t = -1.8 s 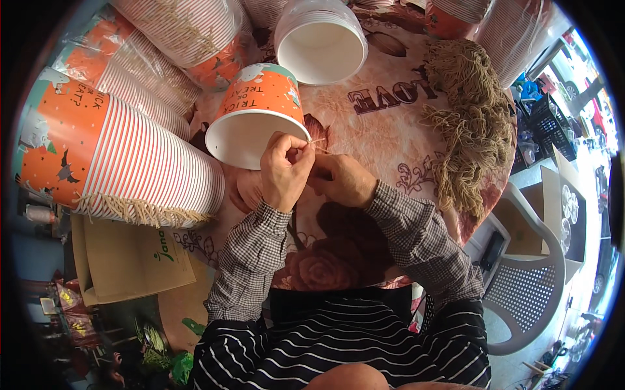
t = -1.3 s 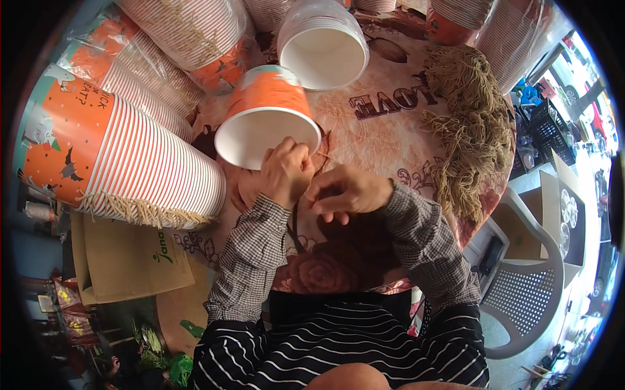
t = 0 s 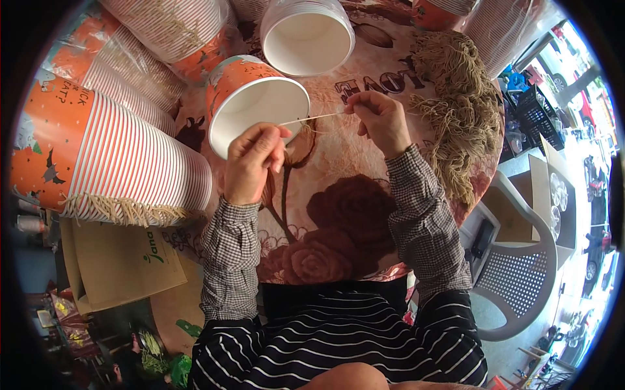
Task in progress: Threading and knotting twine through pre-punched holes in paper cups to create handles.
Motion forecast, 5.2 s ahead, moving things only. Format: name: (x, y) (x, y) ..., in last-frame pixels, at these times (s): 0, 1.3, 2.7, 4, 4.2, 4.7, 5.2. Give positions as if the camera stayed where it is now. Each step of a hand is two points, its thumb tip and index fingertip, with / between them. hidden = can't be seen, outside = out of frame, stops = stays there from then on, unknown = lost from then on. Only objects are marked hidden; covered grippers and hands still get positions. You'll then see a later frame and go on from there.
orange Halloween paper cup: (256, 107) (257, 108) (256, 107) (257, 105) (256, 106) (255, 106) (245, 96)
piece of tan twine: (311, 118) (305, 130) (307, 130) (308, 130) (307, 131) (307, 130) (314, 116)
left hand: (274, 127)/(289, 135) (293, 129)/(295, 145) (304, 143)/(303, 141) (301, 141)/(296, 135) (302, 142)/(298, 136) (300, 139)/(296, 133) (208, 121)/(199, 128)
right hand: (361, 104)/(353, 101) (315, 145)/(315, 143) (318, 147)/(320, 146) (320, 144)/(323, 137) (321, 143)/(323, 136) (320, 145)/(321, 138) (324, 136)/(326, 132)

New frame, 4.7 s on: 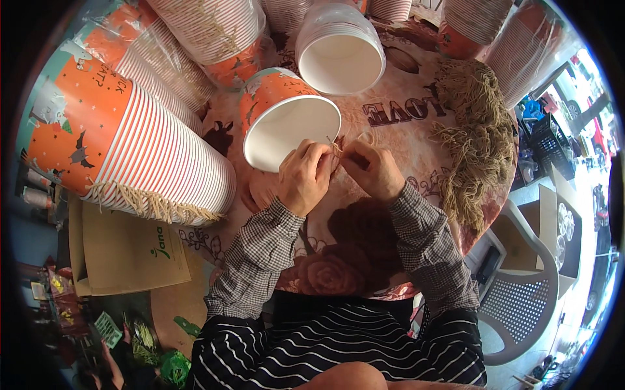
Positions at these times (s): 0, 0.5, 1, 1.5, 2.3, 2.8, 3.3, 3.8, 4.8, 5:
orange Halloween paper cup: (289, 118) (280, 107) (254, 85) (272, 93) (312, 87) (285, 92) (284, 117) (289, 118) (288, 94) (295, 98)
piece of tan twine: (336, 147) (343, 134) (291, 111) (275, 106) (326, 82) (298, 81) (299, 100) (304, 103) (288, 104) (293, 98)
left hand: (329, 154)/(327, 149) (242, 127)/(232, 132) (260, 126)/(262, 119) (284, 131)/(289, 124) (310, 144)/(311, 126) (294, 143)/(293, 135) (296, 146)/(296, 137) (304, 151)/(306, 141) (313, 150)/(315, 145) (316, 151)/(320, 146)
right hand: (347, 162)/(349, 156) (351, 155)/(353, 151) (353, 152)/(353, 147) (304, 152)/(304, 144) (344, 131)/(345, 126) (338, 143)/(342, 138) (333, 157)/(334, 154) (337, 162)/(339, 160) (333, 139)/(328, 137) (338, 133)/(331, 139)

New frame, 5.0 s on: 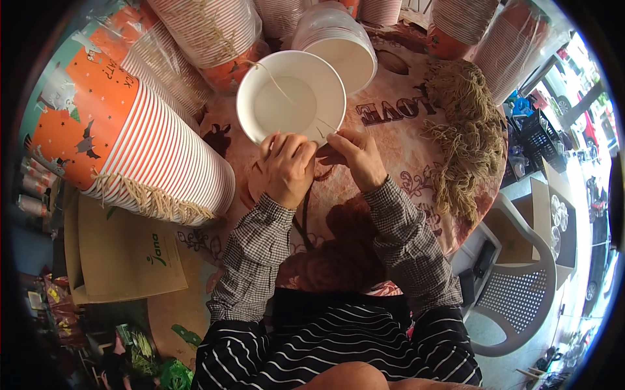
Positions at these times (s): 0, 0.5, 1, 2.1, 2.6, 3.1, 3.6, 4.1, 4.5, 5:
orange Halloween paper cup: (291, 99) (276, 134) (281, 132) (275, 137) (271, 139) (263, 144) (260, 145) (257, 146) (260, 143) (264, 140)
piece of tan twine: (289, 99) (267, 157) (270, 153) (260, 169) (259, 180) (262, 187) (260, 190) (253, 192) (257, 194) (259, 190)
left hand: (312, 150)/(317, 145) (315, 150)/(314, 132) (319, 154)/(317, 149) (322, 152)/(322, 145) (319, 159)/(318, 157) (322, 155)/(317, 157) (321, 156)/(316, 151) (305, 136)/(300, 127) (314, 139)/(309, 129) (321, 137)/(308, 126)
right hand: (333, 132)/(326, 138) (323, 148)/(323, 149) (328, 156)/(328, 150) (327, 152)/(326, 154) (325, 162)/(324, 157) (326, 161)/(320, 150) (315, 138)/(316, 133) (318, 146)/(320, 133) (319, 140)/(320, 127) (323, 143)/(321, 128)

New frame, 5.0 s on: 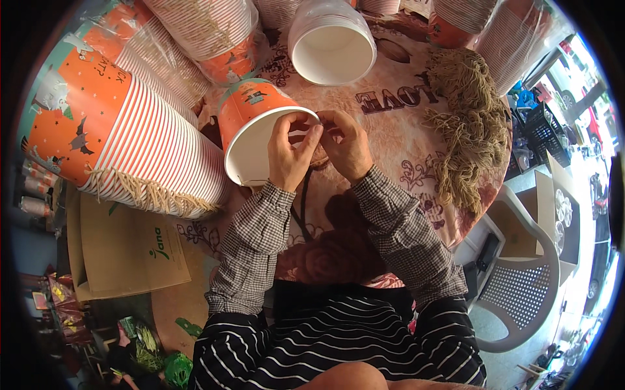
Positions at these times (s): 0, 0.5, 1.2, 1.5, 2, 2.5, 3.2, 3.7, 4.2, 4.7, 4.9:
orange Halloween paper cup: (260, 130) (275, 98) (280, 99) (282, 100) (284, 100) (274, 104) (274, 95) (273, 95) (264, 96) stops
piece of tan twine: (256, 181) (296, 124) (305, 129) (307, 128) (310, 127) (299, 136) (315, 130) (312, 129) (305, 128) stops
left hand: (318, 126)/(305, 115) (310, 128)/(298, 114) (307, 134)/(300, 116) (308, 135)/(300, 115) (305, 133)/(304, 118) (290, 127)/(287, 115) (315, 132)/(311, 134) (309, 134)/(304, 131) (306, 142)/(303, 139) (305, 132)/(308, 131) (302, 131)/(306, 128)
right hand: (320, 132)/(318, 116) (305, 140)/(302, 125) (314, 128)/(312, 129) (318, 123)/(315, 129) (317, 124)/(315, 126) (306, 135)/(306, 129) (322, 125)/(320, 128) (322, 129)/(322, 132) (313, 131)/(315, 130) (308, 141)/(310, 142) (310, 143)/(309, 139)

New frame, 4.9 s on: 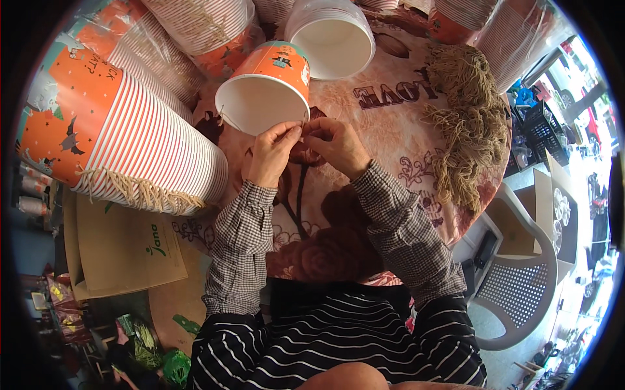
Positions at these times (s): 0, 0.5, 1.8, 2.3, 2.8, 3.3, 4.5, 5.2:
orange Halloween paper cup: (264, 89) (268, 89) (271, 88) (267, 105) (265, 112) (257, 117) stops
piece of tan twine: (303, 124) (301, 125) (300, 124) (250, 146) (244, 154) (304, 135) (310, 122) (312, 120)
left hand: (299, 126)/(304, 123) (308, 132)/(307, 124) (300, 130)/(300, 129) (308, 134)/(307, 129) (310, 138)/(312, 131) (296, 127)/(303, 126) (305, 124)/(310, 119) (306, 124)/(310, 119)
right hand: (308, 138)/(306, 135) (310, 143)/(305, 125) (312, 136)/(304, 121) (318, 123)/(315, 115) (320, 125)/(314, 122) (318, 119)/(316, 120) (323, 120)/(322, 115) (317, 121)/(319, 123)

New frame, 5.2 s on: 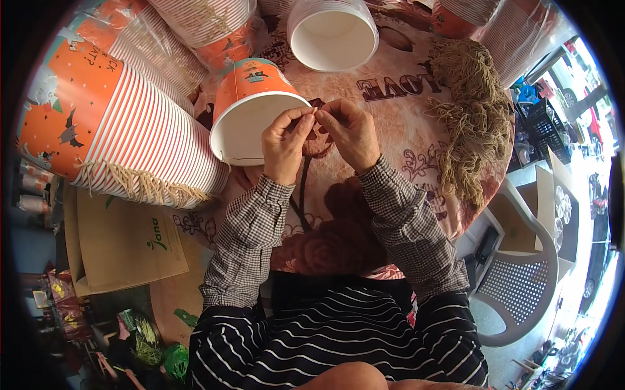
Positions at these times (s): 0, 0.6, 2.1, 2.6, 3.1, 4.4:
piece of tan twine: (314, 111) (321, 107) (307, 119) (315, 112) (319, 122) (315, 125)
left hand: (309, 116)/(313, 110) (317, 123)/(322, 107) (300, 117)/(305, 116) (326, 133)/(329, 127) (304, 133)/(314, 127) (321, 130)/(323, 142)
right hand: (320, 113)/(322, 114) (328, 109)/(323, 111) (324, 111)/(314, 125) (328, 107)/(314, 118) (334, 116)/(319, 114) (322, 121)/(317, 126)

